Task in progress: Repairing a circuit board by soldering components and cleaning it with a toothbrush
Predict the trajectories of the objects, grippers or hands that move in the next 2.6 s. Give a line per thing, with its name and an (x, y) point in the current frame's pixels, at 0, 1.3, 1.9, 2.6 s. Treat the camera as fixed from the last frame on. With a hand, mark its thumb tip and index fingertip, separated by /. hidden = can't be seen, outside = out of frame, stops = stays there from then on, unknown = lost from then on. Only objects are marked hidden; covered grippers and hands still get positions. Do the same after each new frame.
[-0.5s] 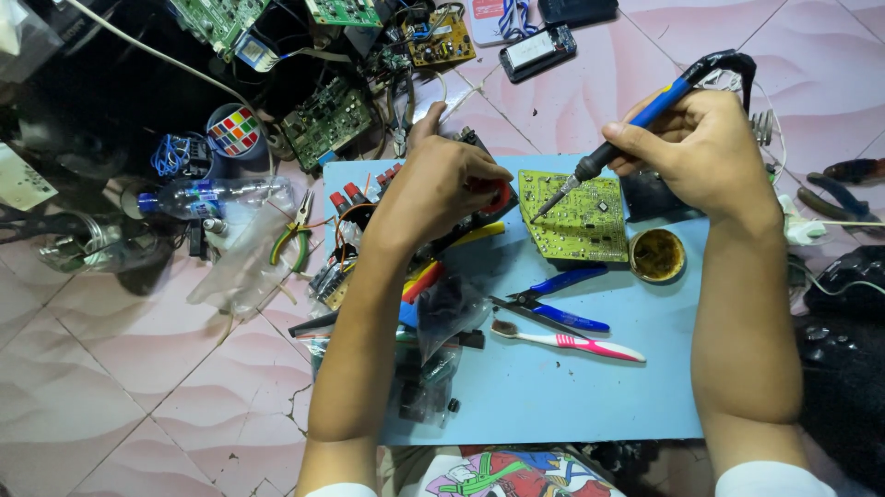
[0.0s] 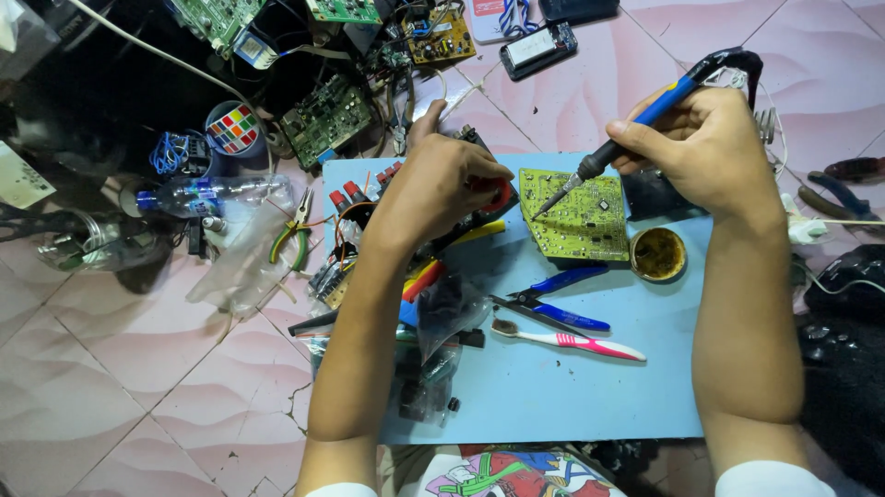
left hand: (497, 194)/(514, 181) (496, 197)/(514, 182) (492, 196)/(513, 181) (495, 178)/(491, 146)

